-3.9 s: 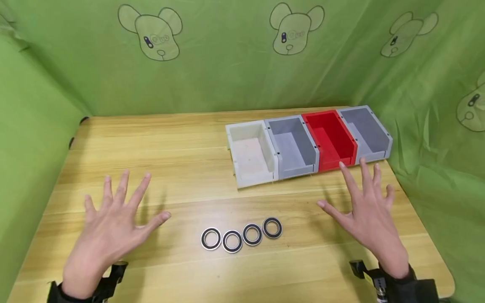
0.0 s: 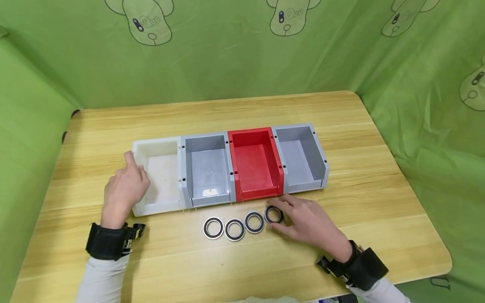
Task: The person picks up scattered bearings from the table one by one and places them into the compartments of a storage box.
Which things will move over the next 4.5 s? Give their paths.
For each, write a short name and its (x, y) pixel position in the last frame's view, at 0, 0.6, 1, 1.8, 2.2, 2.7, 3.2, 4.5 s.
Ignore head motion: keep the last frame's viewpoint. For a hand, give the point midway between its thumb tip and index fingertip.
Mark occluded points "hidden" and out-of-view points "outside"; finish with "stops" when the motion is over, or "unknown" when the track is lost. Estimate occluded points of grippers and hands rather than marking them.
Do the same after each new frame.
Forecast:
black and silver ring bearing: (274, 215) (274, 217) (276, 216) (303, 174) (303, 157) (299, 151) (294, 154) (290, 156)
right hand: (271, 214) (269, 218) (271, 218) (297, 177) (298, 158) (295, 152) (291, 154) (288, 156)

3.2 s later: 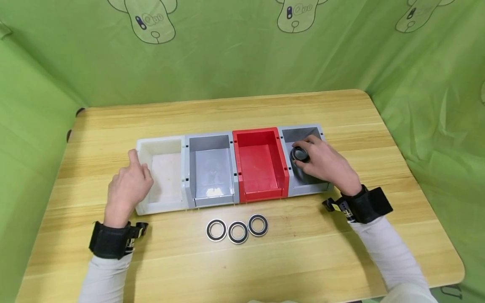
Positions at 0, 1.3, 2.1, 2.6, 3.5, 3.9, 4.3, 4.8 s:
black and silver ring bearing: (258, 225) (258, 225) (258, 225) (258, 225) (257, 225) (256, 224) (258, 224) (264, 215)
right hand: (297, 155) (293, 157) (285, 157) (253, 213) (252, 229) (253, 228) (255, 228) (258, 220)

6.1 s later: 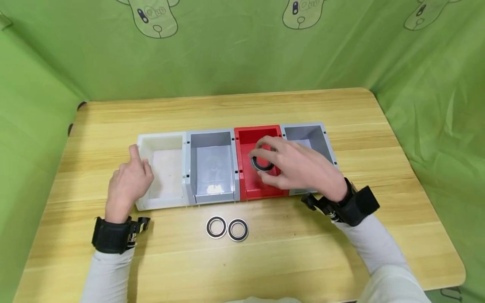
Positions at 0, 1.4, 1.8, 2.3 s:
black and silver ring bearing: (262, 161) (252, 163) stops
right hand: (258, 166) (252, 166) (251, 166) (257, 155)

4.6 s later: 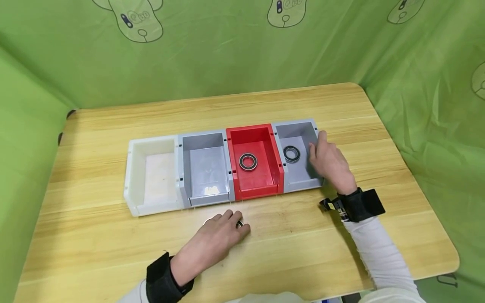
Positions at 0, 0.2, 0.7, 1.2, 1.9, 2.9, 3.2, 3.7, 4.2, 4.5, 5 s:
black and silver ring bearing: (237, 226) (238, 226) (240, 226) (234, 214) (213, 181) (217, 164) (216, 168) (216, 168) (215, 167) (211, 167) (211, 167)
left hand: (238, 230) (239, 231) (239, 234) (236, 224) (219, 186) (221, 168) (219, 169) (218, 170) (217, 169) (215, 165) (219, 213)

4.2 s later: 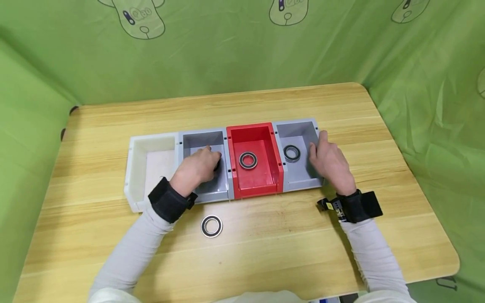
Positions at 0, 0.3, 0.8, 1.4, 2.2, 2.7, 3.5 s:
black and silver ring bearing: (212, 226) (212, 226) (212, 226) (213, 226) (212, 227) (191, 212) (153, 169)
left hand: (217, 167) (214, 164) (217, 211) (219, 230) (216, 230) (199, 216) (166, 171)

